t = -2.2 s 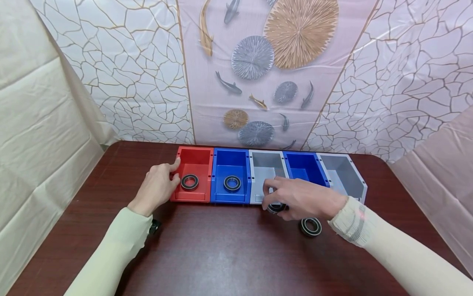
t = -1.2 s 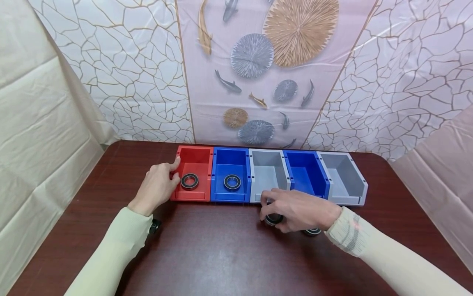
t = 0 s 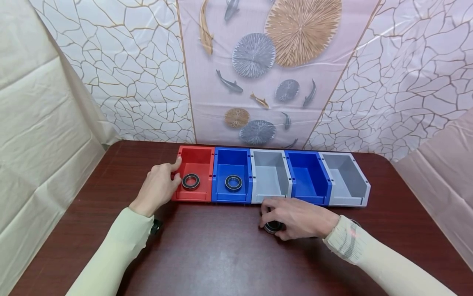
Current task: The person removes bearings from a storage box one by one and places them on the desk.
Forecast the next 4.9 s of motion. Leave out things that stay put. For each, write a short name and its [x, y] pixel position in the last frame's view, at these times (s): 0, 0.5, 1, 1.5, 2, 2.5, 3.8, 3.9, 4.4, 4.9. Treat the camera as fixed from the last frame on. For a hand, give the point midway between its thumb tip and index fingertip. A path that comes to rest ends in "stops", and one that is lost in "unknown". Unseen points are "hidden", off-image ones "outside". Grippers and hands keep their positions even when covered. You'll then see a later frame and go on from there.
left hand: [185, 166] [185, 166] [185, 166] [185, 167] [185, 166] [185, 166] [207, 178] [206, 181] [204, 185] [204, 186]
right hand: [272, 231] [271, 231] [288, 200] [331, 170] [352, 164] [363, 170] [365, 174] stops

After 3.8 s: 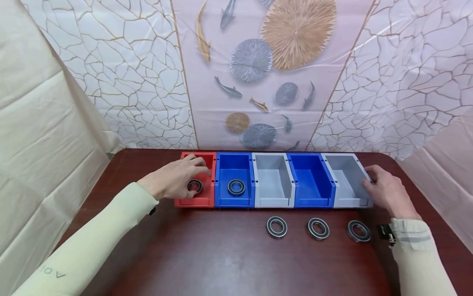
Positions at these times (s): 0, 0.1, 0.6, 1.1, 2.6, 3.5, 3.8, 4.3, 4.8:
left hand: [209, 183] [208, 186] [206, 190] [206, 191] [207, 190] [207, 189] [207, 188] [206, 189] [204, 192]

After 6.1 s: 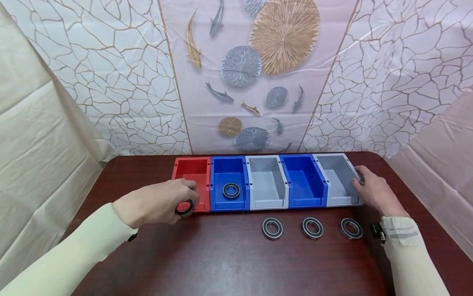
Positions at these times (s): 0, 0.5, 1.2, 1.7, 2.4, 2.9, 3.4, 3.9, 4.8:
black and silver ball bearing: [184, 207] [182, 215] [186, 228] [188, 235] stops
left hand: [191, 215] [190, 222] [194, 232] [197, 240] stops

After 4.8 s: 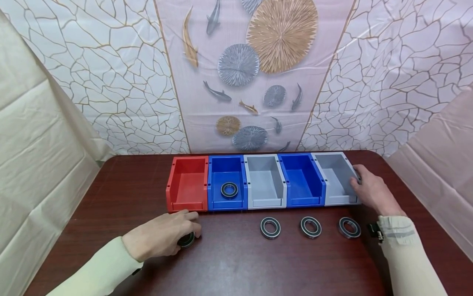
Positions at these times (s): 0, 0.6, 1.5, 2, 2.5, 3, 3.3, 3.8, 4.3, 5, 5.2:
left hand: [194, 243] [201, 228] [225, 202] [232, 194] [233, 193] [236, 193] stops

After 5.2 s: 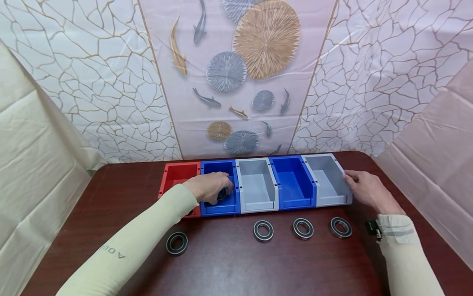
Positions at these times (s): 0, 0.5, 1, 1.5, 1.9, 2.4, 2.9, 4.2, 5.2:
black and silver ball bearing: [221, 193] [221, 193] [220, 189] [219, 187] [219, 190] [223, 208] [223, 226] [221, 239] [220, 238]
left hand: [229, 199] [229, 200] [229, 198] [229, 195] [229, 198] [233, 215] [233, 232] [230, 246] [230, 245]

